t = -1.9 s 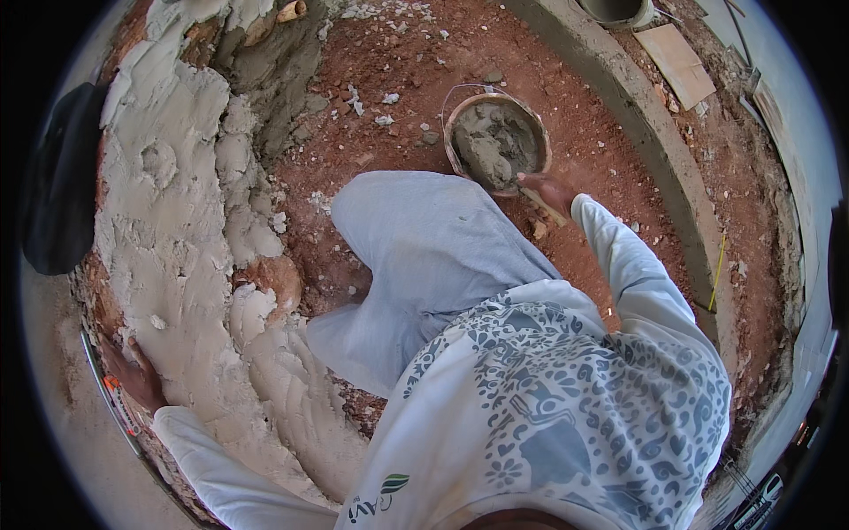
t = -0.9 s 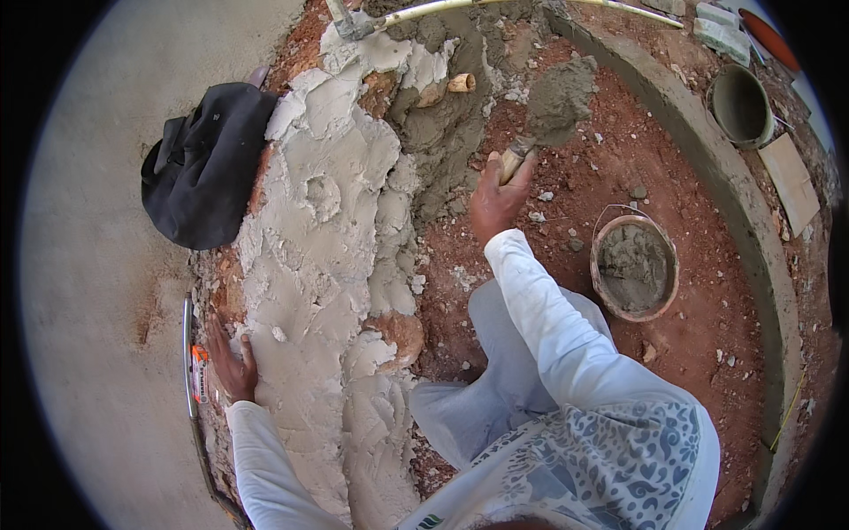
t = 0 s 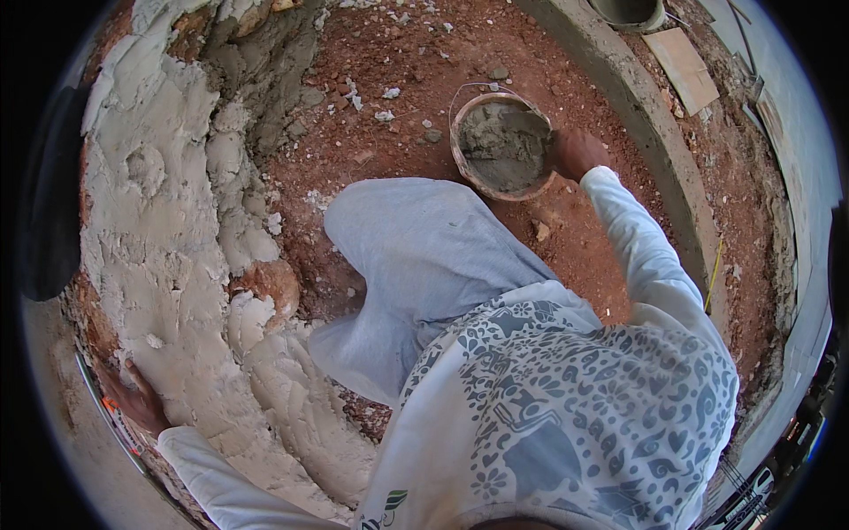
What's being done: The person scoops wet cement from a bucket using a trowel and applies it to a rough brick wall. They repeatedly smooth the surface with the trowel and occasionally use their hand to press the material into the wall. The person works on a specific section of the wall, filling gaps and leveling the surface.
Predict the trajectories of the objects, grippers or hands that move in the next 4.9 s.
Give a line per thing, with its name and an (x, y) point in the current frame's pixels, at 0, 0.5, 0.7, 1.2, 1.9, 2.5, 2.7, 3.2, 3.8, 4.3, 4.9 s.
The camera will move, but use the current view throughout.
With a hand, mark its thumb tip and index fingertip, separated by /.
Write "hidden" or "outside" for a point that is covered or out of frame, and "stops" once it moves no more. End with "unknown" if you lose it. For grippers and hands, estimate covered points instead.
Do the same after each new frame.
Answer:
trowel with wooden handle: (537, 143) (526, 162) (542, 137) (512, 175) (372, 67) (180, 110) (291, 107) (522, 140) (538, 142) (521, 162) (397, 103)
left hand: (122, 361)/(94, 358) (121, 352)/(93, 348) (123, 367)/(95, 367) (122, 359)/(95, 357) (128, 364)/(100, 356) (132, 371)/(103, 366) (128, 363)/(99, 357) (126, 354)/(98, 348) (127, 365)/(100, 360) (126, 362)/(100, 359) (115, 158)/(109, 114)
right hand: (551, 149)/(554, 148) (532, 163)/(540, 162) (551, 157)/(561, 154) (517, 181)/(516, 181) (369, 97)/(364, 88) (181, 154)/(195, 124) (302, 145)/(310, 129) (538, 156)/(542, 157) (551, 165)/(561, 159) (529, 174)/(530, 182) (406, 121)/(402, 123)

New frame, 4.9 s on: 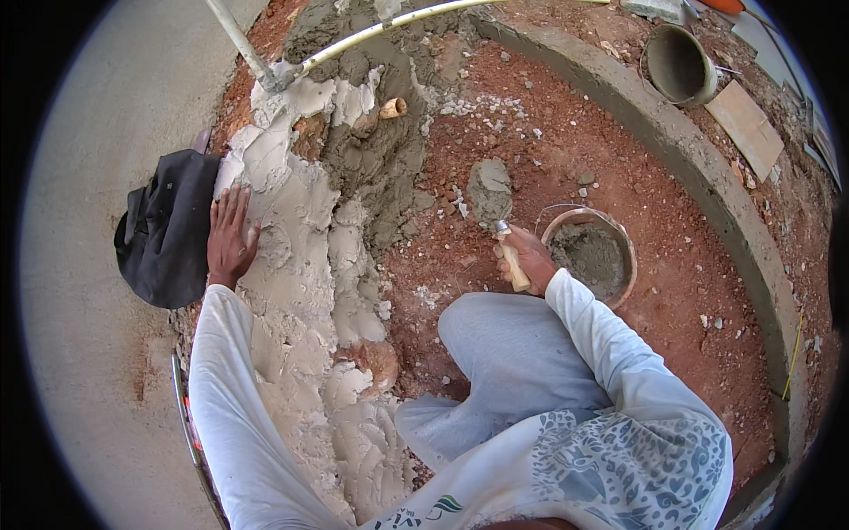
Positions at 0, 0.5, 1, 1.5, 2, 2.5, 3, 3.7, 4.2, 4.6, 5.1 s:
trowel with wooden handle: (499, 219) (515, 127) (434, 213) (623, 268) (598, 288) (540, 236) (506, 137) (565, 223) (615, 256) (628, 253) (604, 283)
right hand: (506, 235)/(503, 237) (475, 143)/(498, 140) (444, 234)/(448, 227) (621, 289)/(633, 287) (604, 289)/(600, 299) (548, 247)/(543, 259) (466, 148)/(492, 149) (581, 247)/(582, 237) (624, 279)/(634, 272) (630, 276)/(645, 268) (609, 292)/(613, 298)

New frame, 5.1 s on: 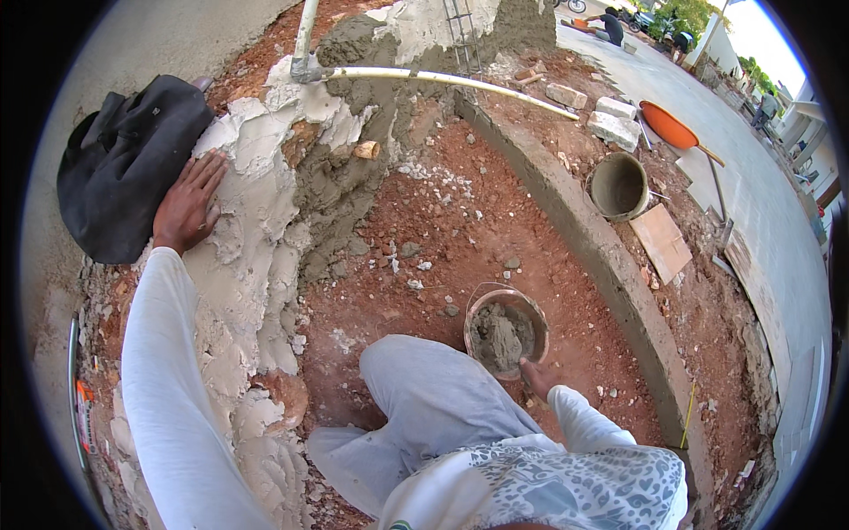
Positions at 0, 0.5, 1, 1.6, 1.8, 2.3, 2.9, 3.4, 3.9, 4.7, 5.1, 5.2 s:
trowel with wooden handle: (513, 352) (437, 251) (391, 159) (515, 310) (533, 322) (530, 357) (515, 352) (470, 304) (485, 176) (381, 167) (358, 158) (356, 157)
left hand: (213, 206)/(226, 159) (210, 202)/(229, 157) (210, 199)/(229, 159) (203, 206)/(223, 162) (209, 200)/(229, 155) (214, 200)/(229, 152) (213, 204)/(226, 155) (207, 210)/(222, 161) (197, 212)/(217, 171) stops
right hand: (520, 359)/(519, 366) (446, 270)/(433, 264) (365, 184)/(385, 176) (533, 332)/(534, 323) (544, 338)/(549, 337) (534, 354)/(542, 351) (523, 358)/(521, 359) (476, 320)/(470, 322) (450, 187)/(466, 185) (376, 179)/(376, 180) (337, 166)/(353, 166) (333, 165)/(350, 167)

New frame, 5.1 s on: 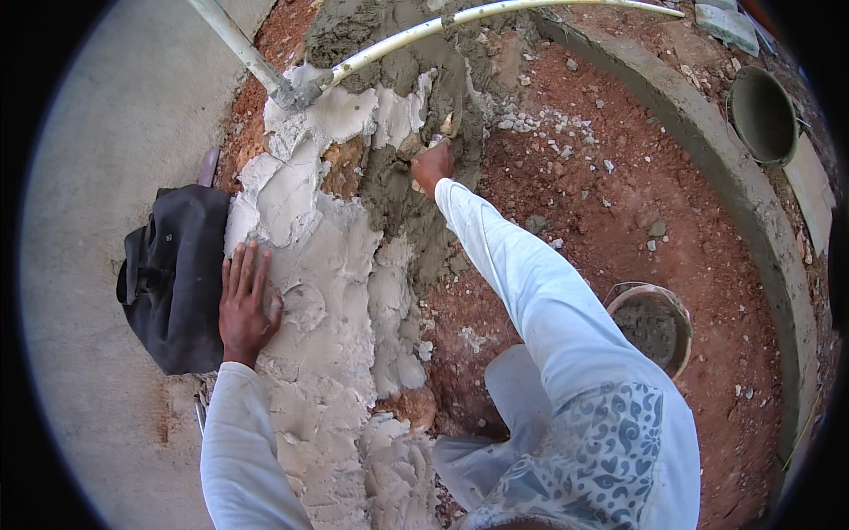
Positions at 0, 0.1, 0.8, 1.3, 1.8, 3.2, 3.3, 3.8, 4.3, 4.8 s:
trowel with wooden handle: (438, 139) (434, 139) (441, 136) (497, 229) (673, 304) (655, 326) (655, 326) (650, 340) (630, 346) (647, 364)
left hand: (269, 292)/(267, 249) (269, 296)/(266, 252) (273, 285)/(270, 242) (269, 289)/(267, 244) (268, 276)/(266, 234) (269, 289)/(262, 247) (276, 292)/(268, 249) (274, 419)/(254, 390) (276, 418)/(250, 391) (274, 408)/(253, 383)
right hand: (416, 158)/(437, 149) (410, 159)/(433, 151) (452, 128)/(430, 146) (503, 236)/(502, 242) (683, 326)/(688, 321) (661, 346)/(665, 345) (660, 349)/(663, 347) (655, 367)/(661, 357) (636, 369)/(641, 359) (657, 375)/(650, 367)

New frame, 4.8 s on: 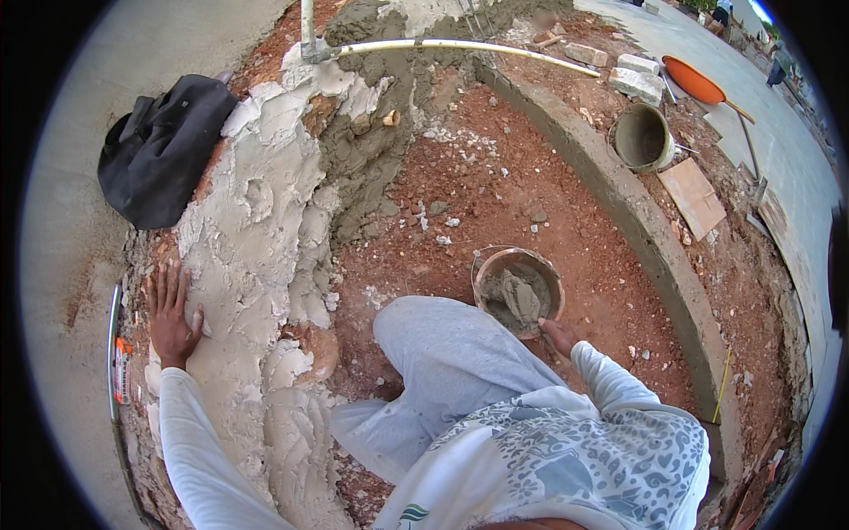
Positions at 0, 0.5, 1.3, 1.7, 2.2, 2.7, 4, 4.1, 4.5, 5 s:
trowel with wooden handle: (533, 315) (467, 249) (309, 192) (521, 272) (534, 278) (531, 310) (328, 210) (344, 206) (390, 170) (382, 167)
left hand: (192, 305)/(184, 265) (188, 312)/(179, 272) (187, 321)/(176, 283) (185, 317)/(179, 279) (181, 306)/(177, 273) (183, 300)/(179, 270) (182, 327)/(173, 290) stops
right hand: (543, 320)/(537, 322) (480, 270)/(464, 266) (302, 218)/(316, 206) (539, 282)/(545, 272) (542, 284)/(547, 283) (537, 312)/(539, 325) (327, 233)/(337, 221) (338, 230)/(348, 220) (381, 173)/(381, 178) (373, 167)/(377, 169)

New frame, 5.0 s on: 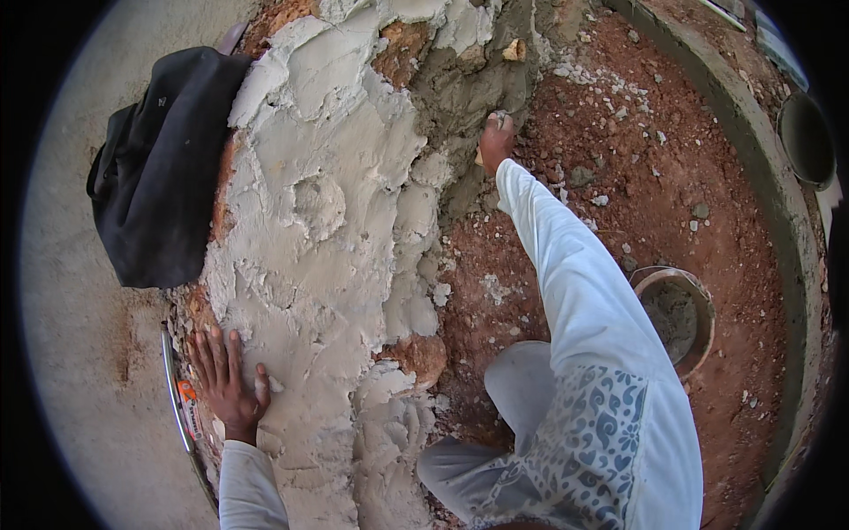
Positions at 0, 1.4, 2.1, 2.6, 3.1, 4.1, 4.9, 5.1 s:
trowel with wooden handle: (501, 117) (406, 207) (678, 298) (689, 326) (662, 349) (577, 280) (391, 230) (599, 253)
left hand: (249, 370)/(228, 336) (248, 368)/(226, 332) (246, 356)/(228, 317) (243, 347)/(227, 312) unknown
right hand: (489, 118)/(494, 118) (403, 244)/(419, 217) (689, 300)/(693, 298) (698, 333)/(700, 322) (662, 358)/(662, 353) (588, 315)/(564, 284) (403, 290)/(418, 248) (603, 307)/(605, 275)

